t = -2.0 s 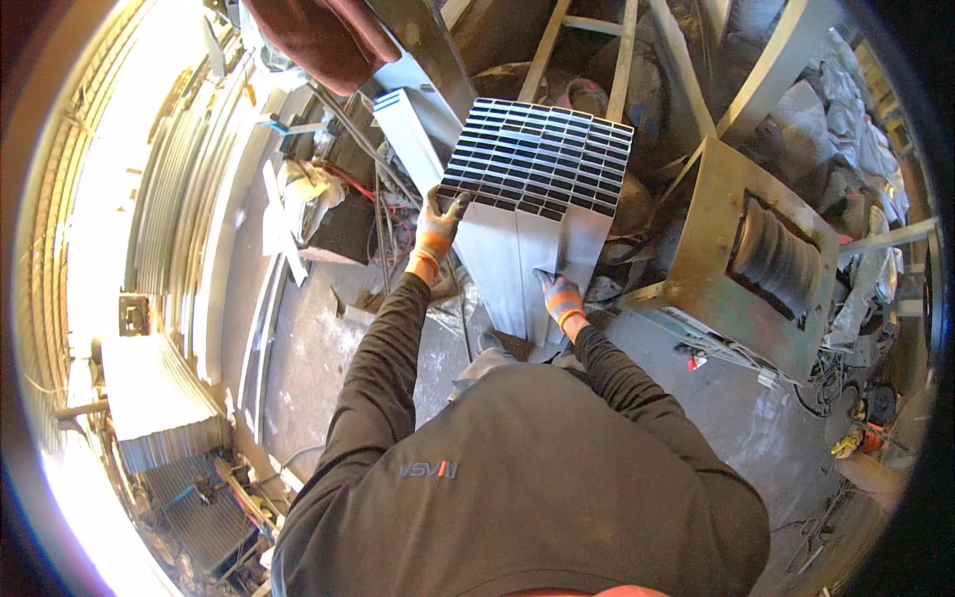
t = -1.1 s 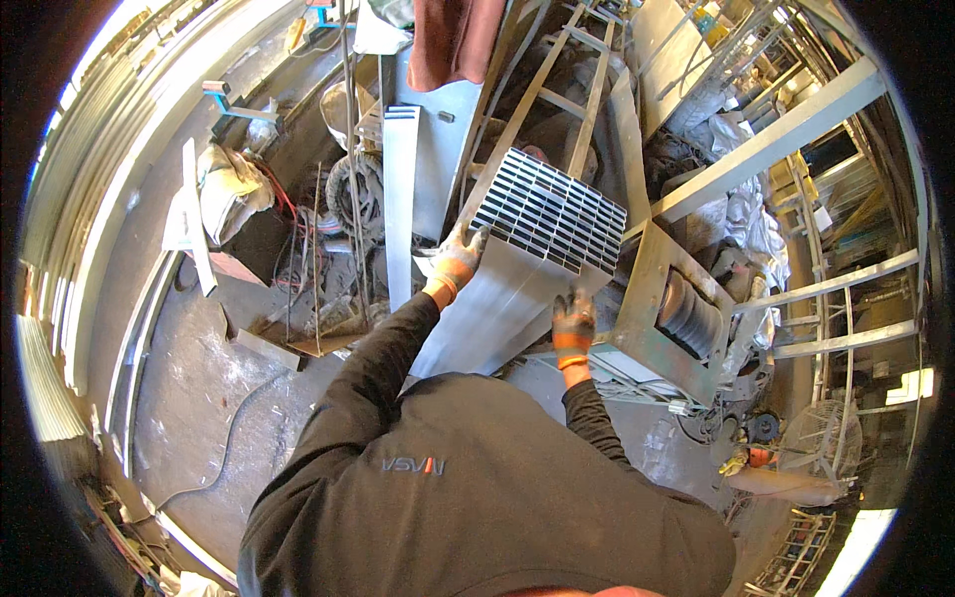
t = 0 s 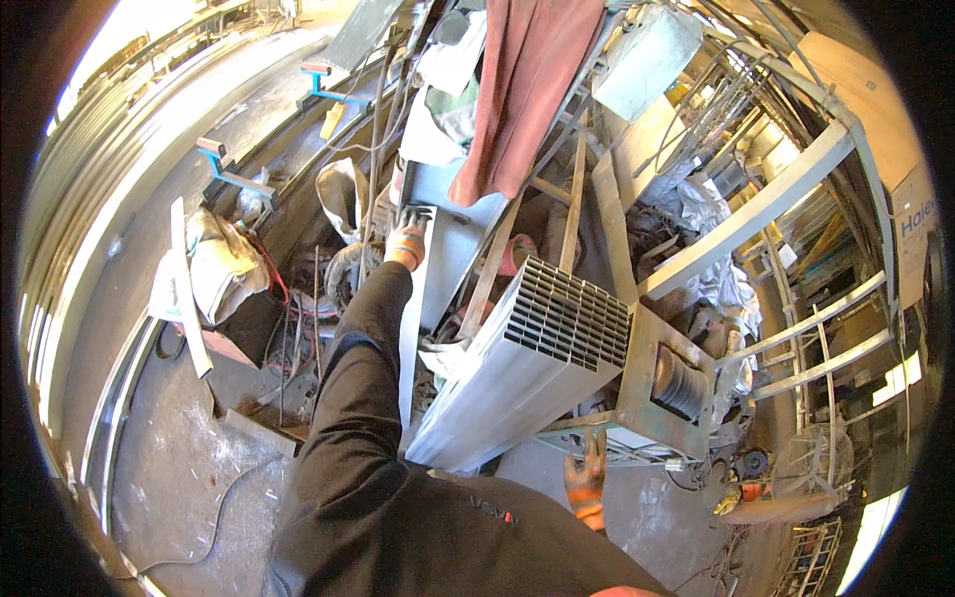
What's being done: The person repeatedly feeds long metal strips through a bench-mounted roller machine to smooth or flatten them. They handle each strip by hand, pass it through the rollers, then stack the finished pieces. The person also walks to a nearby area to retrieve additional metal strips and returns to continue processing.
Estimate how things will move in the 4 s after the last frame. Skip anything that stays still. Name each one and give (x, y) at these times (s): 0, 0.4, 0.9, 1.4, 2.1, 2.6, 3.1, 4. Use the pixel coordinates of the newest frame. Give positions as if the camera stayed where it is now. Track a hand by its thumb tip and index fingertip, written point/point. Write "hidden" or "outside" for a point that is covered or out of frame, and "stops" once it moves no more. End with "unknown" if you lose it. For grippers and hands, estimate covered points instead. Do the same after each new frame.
bundle of rectangular metal tubes: (415, 296) (404, 314) (410, 335) (400, 304) (405, 453) (451, 561) (540, 481) (629, 515)
left hand: (424, 240)/(427, 214) (407, 252)/(410, 233) (406, 261)/(405, 242) (404, 234)/(403, 221) (411, 412)/(386, 385) outside outside outside
right hand: (571, 455)/(590, 431) (566, 458)/(578, 434) (552, 466)/(560, 443) (536, 498)/(545, 477) (515, 463)/(514, 440) (468, 539)/(436, 503) (594, 507)/(582, 496) (669, 498)/(674, 478)

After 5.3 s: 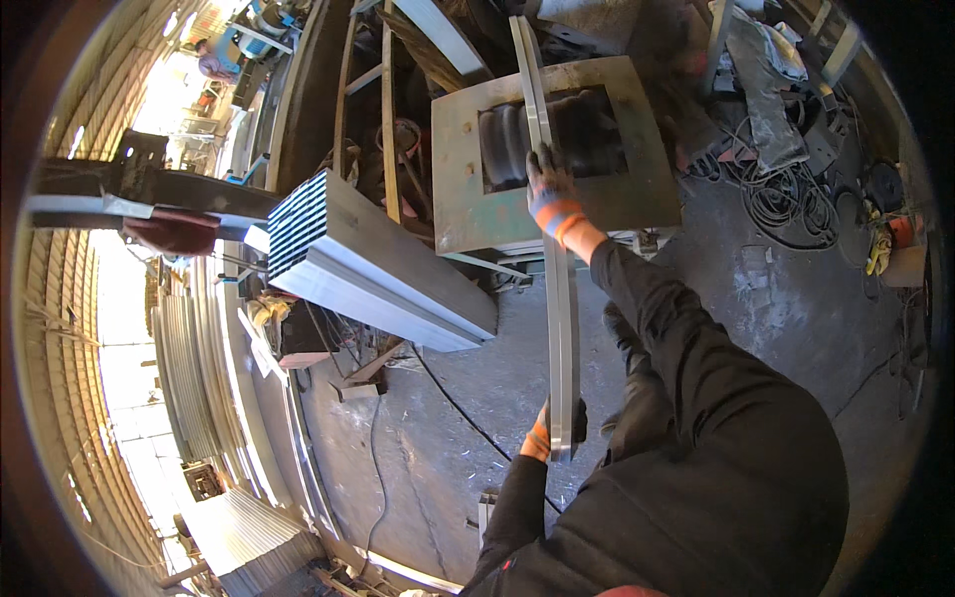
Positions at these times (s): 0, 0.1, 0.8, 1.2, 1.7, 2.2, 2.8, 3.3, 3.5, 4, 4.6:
bundle of rectangular metal tubes: (557, 261) (559, 285) (563, 316) (541, 178) (566, 225) (578, 382) (556, 214) (557, 201) (564, 260) (574, 380) (554, 173)
left hand: (557, 390)/(574, 407) (556, 415)/(572, 433) (548, 484)/(552, 469) (548, 298)/(540, 309) (568, 375)/(564, 375) (575, 514)/(570, 512) (588, 379)/(557, 371) (586, 359)/(560, 354) (584, 437)/(560, 435) (567, 535)/(552, 519) (562, 299)/(557, 285)
right hand: (534, 180)/(533, 152) (536, 210)/(537, 178) (561, 268)/(547, 236) (509, 113)/(512, 99) (535, 190)/(537, 158) (552, 390)/(552, 358) (525, 165)/(529, 135) (536, 151)/(530, 127) (545, 234)/(539, 206) (564, 384)/(554, 355) (519, 119)/(515, 96)

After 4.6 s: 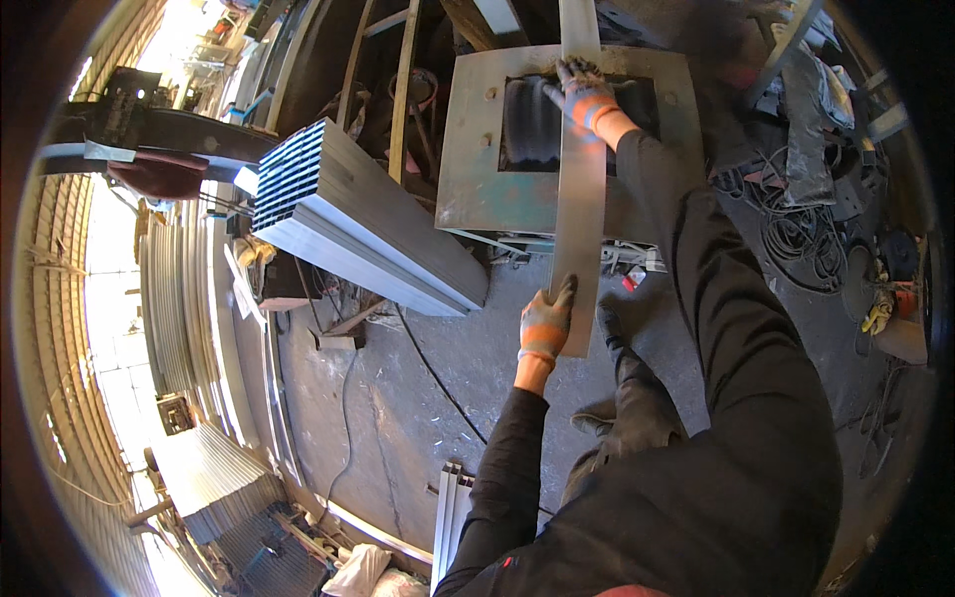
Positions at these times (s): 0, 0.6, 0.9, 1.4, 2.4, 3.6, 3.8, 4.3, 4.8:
bundle of rectangular metal tubes: (582, 164) (579, 310) (568, 405) (551, 432) (342, 541) (593, 171) (593, 213) (580, 364) (577, 292)
left hand: (565, 304)/(563, 287) (547, 459)/(544, 459) (537, 523)/(531, 520) (523, 566)/(510, 569) outside (568, 306)/(598, 327) (565, 371)/(589, 384) (530, 496)/(554, 505) (538, 450)/(536, 444)
right hand: (552, 96)/(553, 70) (553, 287)/(567, 245) (541, 406)/(555, 369) (537, 440)/(564, 408) (438, 566)/(414, 551) (574, 62)/(573, 57) (580, 110)/(576, 94) (571, 315)/(572, 290) (587, 225)/(567, 197)

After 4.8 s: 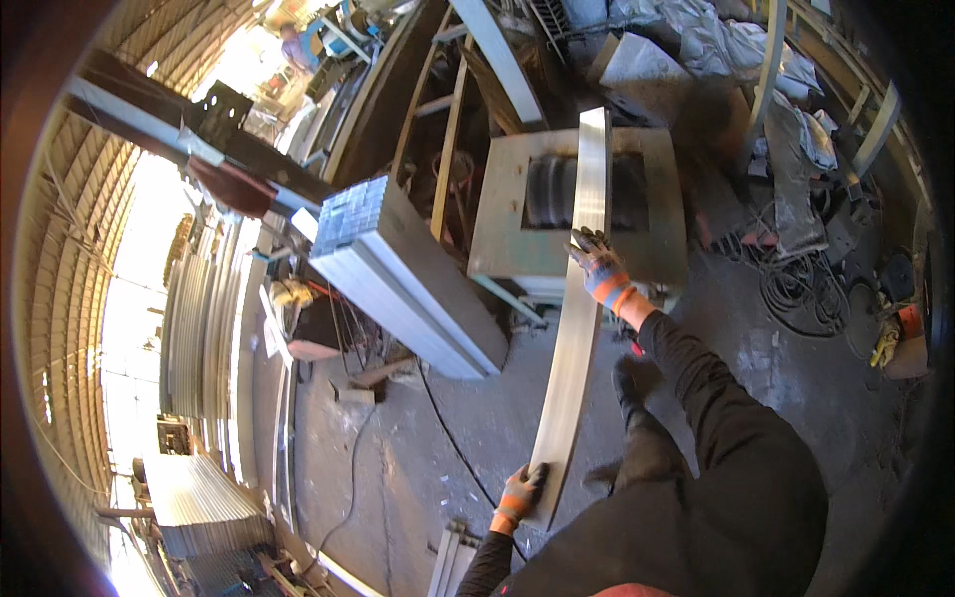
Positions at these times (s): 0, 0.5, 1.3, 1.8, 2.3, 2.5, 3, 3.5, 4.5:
bundle of rectangular metal tubes: (579, 321) (590, 215) (581, 381) (583, 272) (588, 249) (580, 305) (558, 399) (585, 248) (561, 400)
left hand: (543, 468)/(541, 467) (574, 330)/(564, 344) (544, 543)/(535, 537) (578, 438)/(551, 430) (585, 411)/(559, 401) (566, 479)/(541, 473) (511, 572)/(499, 554) (560, 381)/(555, 396) (521, 545)/(515, 543)
right hand: (587, 266)/(571, 245) (566, 168)/(579, 147) (554, 384)/(566, 345) (569, 216)/(581, 192) (581, 201)/(584, 172) (571, 264)/(581, 229) (547, 393)/(564, 359) (564, 199)/(577, 179) (539, 377)/(555, 337)

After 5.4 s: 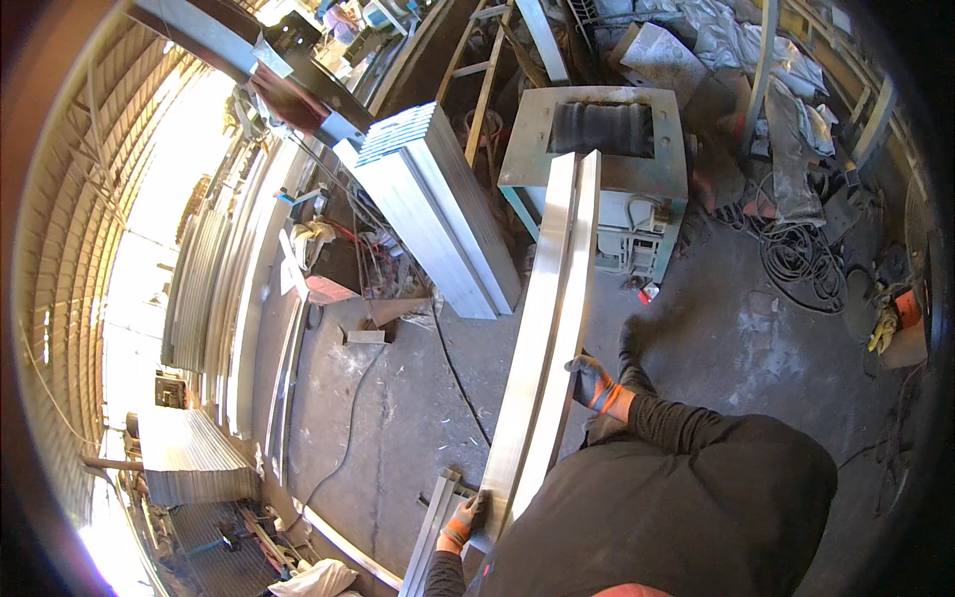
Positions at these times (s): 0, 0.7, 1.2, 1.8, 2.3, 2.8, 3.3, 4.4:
bundle of rectangular metal tubes: (549, 340) (532, 351) (534, 330) (588, 238) (605, 137) (600, 197) (586, 285) (601, 155)
left hand: (480, 496)/(489, 496) (490, 502)/(503, 489) (515, 501)/(494, 487) (563, 370)/(546, 366) (586, 200)/(581, 214) (568, 311)/(567, 321) (540, 438)/(531, 441) (585, 243)/(574, 256)
right hand: (574, 360)/(565, 359) (544, 322)/(534, 329) (525, 310)/(550, 294) (574, 204)/(591, 176) (590, 98)/(603, 86) (585, 166)/(592, 146) (566, 271)/(579, 234) (588, 124)/(589, 112)

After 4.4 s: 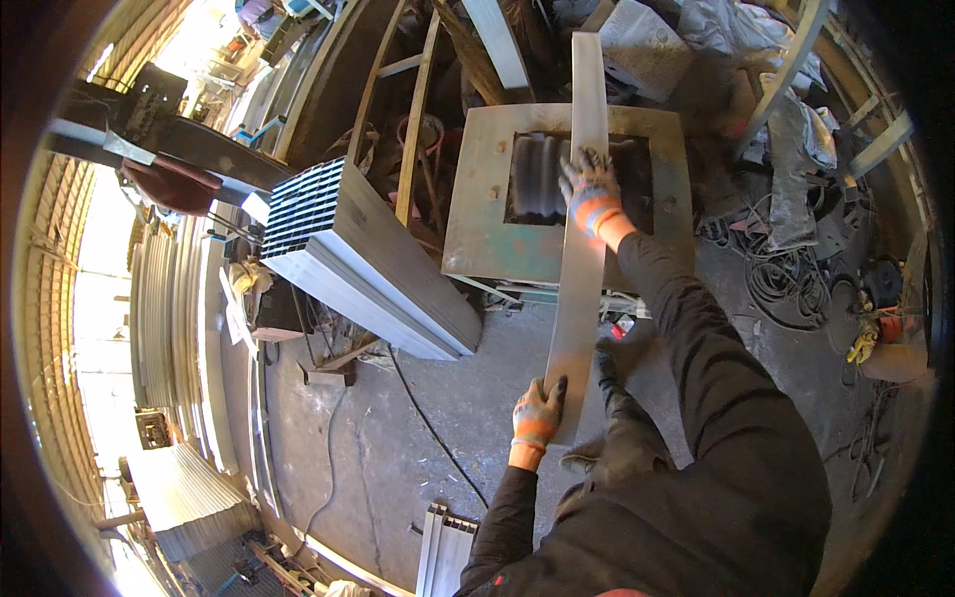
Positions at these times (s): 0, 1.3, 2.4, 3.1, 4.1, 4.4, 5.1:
bundle of rectangular metal tubes: (585, 246) (314, 583) (587, 244) (563, 368) (580, 296) (587, 237) (556, 402)
left hand: (562, 384)/(547, 391) outside (557, 383)/(549, 387) (514, 507)/(517, 506) (547, 457)/(538, 454) (574, 381)/(558, 375) (516, 528)/(513, 522)
right hand: (565, 186)/(566, 163) (345, 585)/(321, 571) (566, 154)/(575, 132) (547, 309)/(559, 279) (581, 222)/(587, 192) (561, 161)/(573, 134) (535, 359)/(551, 323)

